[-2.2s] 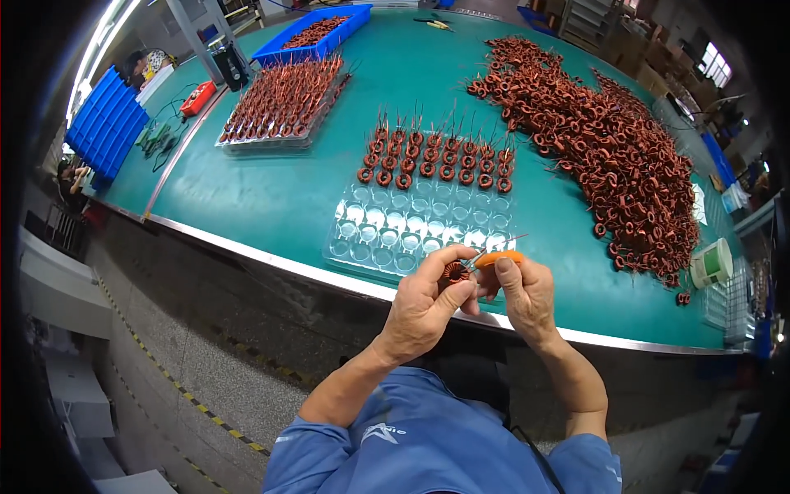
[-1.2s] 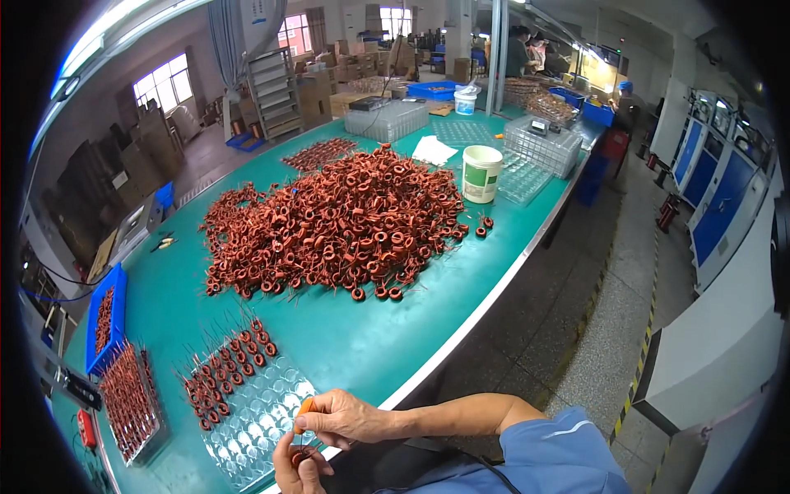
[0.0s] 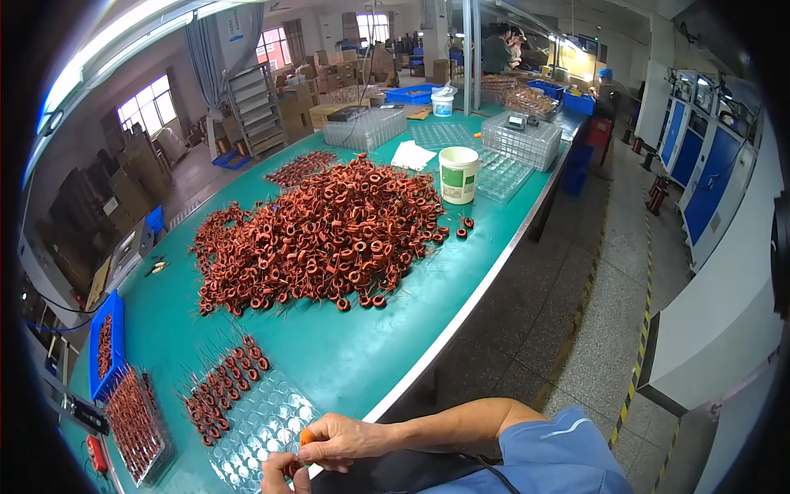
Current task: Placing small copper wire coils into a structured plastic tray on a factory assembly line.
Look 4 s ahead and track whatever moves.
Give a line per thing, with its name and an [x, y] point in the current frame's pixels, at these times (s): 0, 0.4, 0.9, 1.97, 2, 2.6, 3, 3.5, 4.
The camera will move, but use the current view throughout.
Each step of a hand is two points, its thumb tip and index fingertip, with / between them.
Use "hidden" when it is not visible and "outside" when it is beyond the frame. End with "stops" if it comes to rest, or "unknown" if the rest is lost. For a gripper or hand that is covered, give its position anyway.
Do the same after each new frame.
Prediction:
copper wire coil: [293, 469] [300, 479] [282, 466] hidden hidden [322, 452] [304, 465] [311, 465] [304, 462]
left hand: [301, 467]/[292, 456] [319, 485]/[310, 468] [291, 475]/[280, 454] [309, 464]/[313, 449] [309, 464]/[313, 450] [317, 453]/[306, 435] [314, 465]/[300, 450] [318, 463]/[309, 448] [319, 461]/[305, 447]
right hand: [301, 452]/[313, 464] [309, 460]/[324, 466] [301, 450]/[312, 451] [311, 459]/[298, 445] [311, 458]/[298, 445] [330, 419]/[325, 409] [313, 435]/[301, 408] [308, 418]/[312, 434] [314, 449]/[307, 427]

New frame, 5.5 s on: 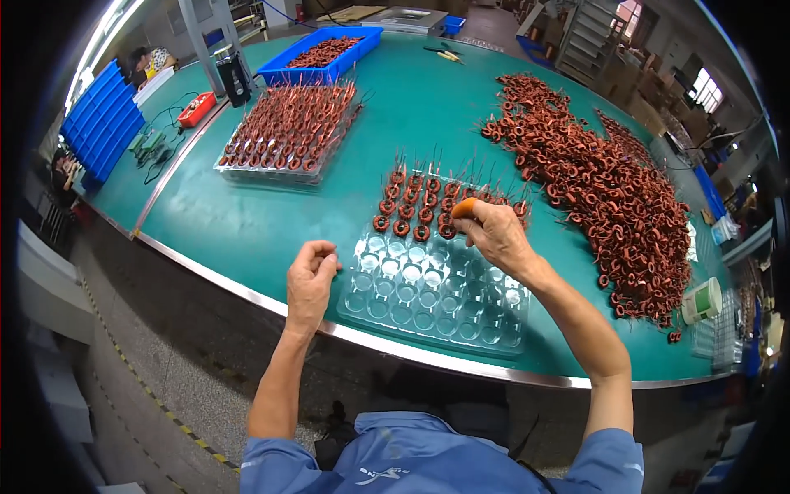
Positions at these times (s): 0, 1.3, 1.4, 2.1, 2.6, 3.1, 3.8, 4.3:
copper wire coil: hidden hidden hidden [646, 235] [516, 315] [492, 360] [498, 352] [511, 351]
left hand: [334, 254]/[335, 248] [314, 244]/[315, 238] [314, 243]/[316, 238] [357, 268]/[363, 253] [508, 342]/[501, 292] [486, 356]/[493, 339] [493, 343]/[498, 333] [500, 341]/[507, 330]
right hand: [460, 221]/[458, 214] [594, 246]/[595, 235] [593, 246]/[594, 234] [646, 247]/[642, 242] [523, 336]/[532, 318] [528, 347]/[519, 329] [514, 363]/[527, 354] [525, 364]/[542, 352]

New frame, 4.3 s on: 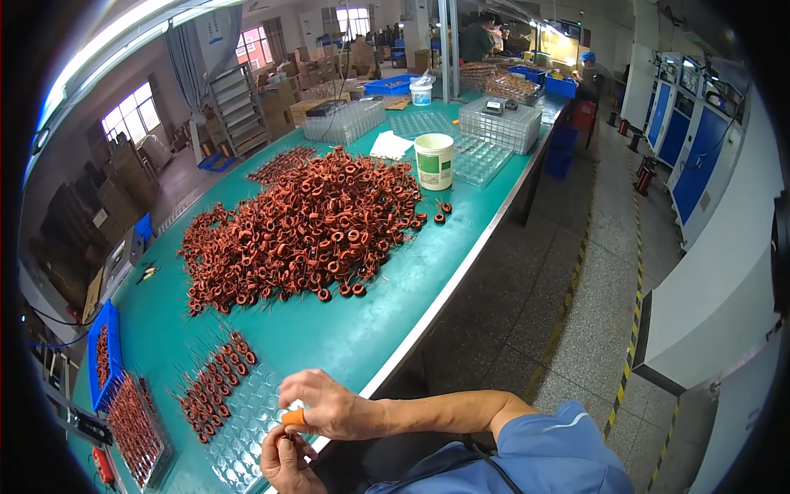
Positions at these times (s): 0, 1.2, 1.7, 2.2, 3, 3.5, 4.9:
copper wire coil: [285, 437] [278, 438] [284, 441] [287, 454] stops
left hand: [279, 437]/[281, 425] [289, 435]/[273, 416] [297, 440]/[281, 421] [272, 451]/[306, 447] [300, 454]/[293, 444] [300, 453]/[295, 445] [307, 459]/[294, 445]
right hand: [295, 436]/[288, 422] [291, 392]/[282, 389] [294, 418]/[297, 421] [290, 435]/[287, 431] [291, 431]/[292, 431] [299, 425]/[297, 422] [305, 445]/[313, 441]

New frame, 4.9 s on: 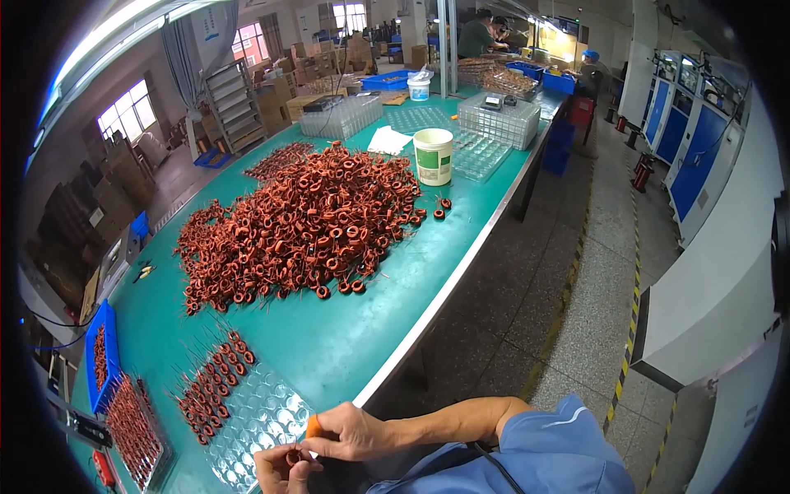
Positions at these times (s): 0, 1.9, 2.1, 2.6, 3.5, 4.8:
left hand: [308, 463]/[295, 449] [312, 462]/[306, 460] [316, 442]/[305, 435] [307, 452]/[301, 447] [312, 456]/[305, 449] [315, 459]/[305, 445]
right hand: [306, 449]/[314, 444] [313, 452]/[299, 431] [334, 406]/[322, 400] [311, 448]/[304, 430] [311, 449]/[316, 441] [304, 443]/[306, 437]

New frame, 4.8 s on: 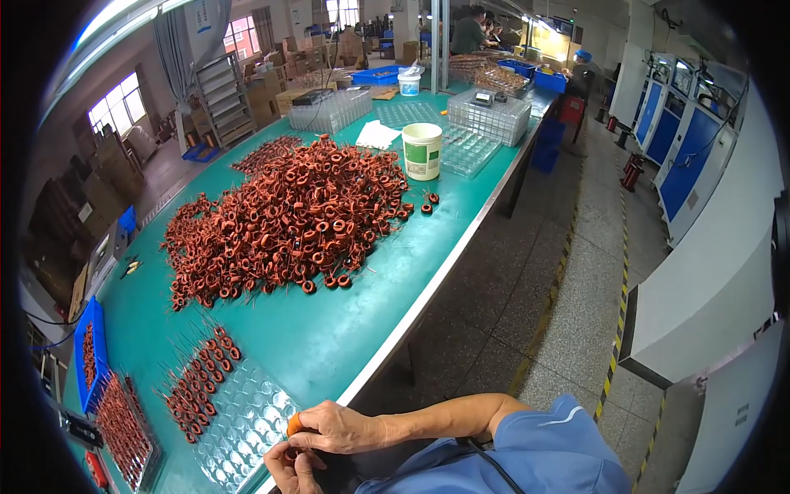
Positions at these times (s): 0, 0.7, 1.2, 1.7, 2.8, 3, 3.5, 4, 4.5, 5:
copper wire coil: [294, 452] [259, 387] [215, 390] [218, 398] stops
copper wire coil: hidden hidden hidden hidden [257, 376] [254, 397] [270, 421] [264, 425] [258, 428] [276, 423]
left hand: [304, 455]/[293, 441] [303, 425]/[294, 414] [302, 418]/[296, 411] [292, 430]/[291, 425] [246, 399]/[240, 380] [242, 402]/[243, 388] [254, 420]/[264, 411] [253, 417]/[256, 403] [240, 429]/[246, 420] [285, 422]/[272, 413]
right hand: [293, 439]/[295, 433] [275, 364]/[276, 362] [215, 374]/[218, 371] [282, 260]/[276, 249] [240, 352]/[238, 342] [242, 384]/[236, 365] [262, 407]/[265, 399] [281, 425]/[279, 415] [260, 409]/[264, 411] [281, 381]/[274, 379]

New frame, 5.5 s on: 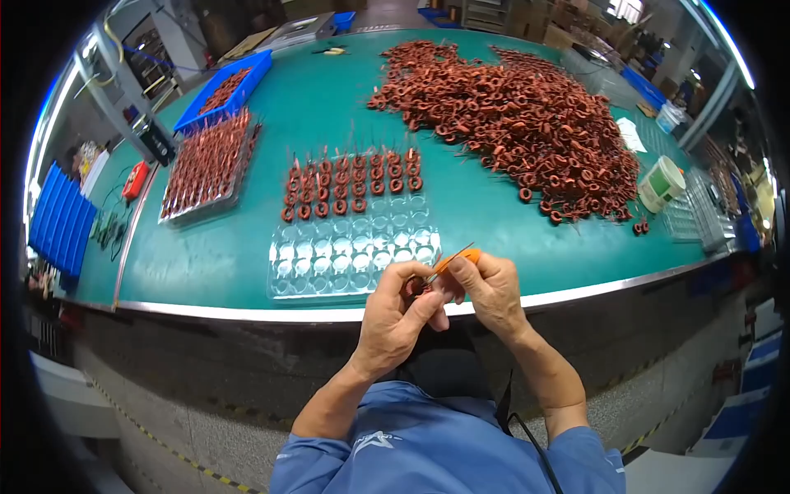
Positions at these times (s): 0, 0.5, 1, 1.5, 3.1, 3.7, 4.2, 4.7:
copper wire coil: [416, 287] [400, 291] [403, 310] [402, 307] hidden [429, 287] [418, 288] [424, 285]
left hand: [434, 295]/[428, 271] [404, 292]/[400, 278] [409, 312]/[415, 280] [405, 309]/[412, 286] [413, 319]/[428, 306] [439, 300]/[431, 274] [430, 289]/[437, 265] [429, 286]/[432, 278]
right hand: [451, 263]/[440, 270] [439, 272]/[436, 276] [438, 276]/[426, 282] [442, 277]/[419, 280] [436, 301]/[432, 310] [461, 276]/[460, 281] [438, 285]/[438, 251] [466, 253]/[451, 262]

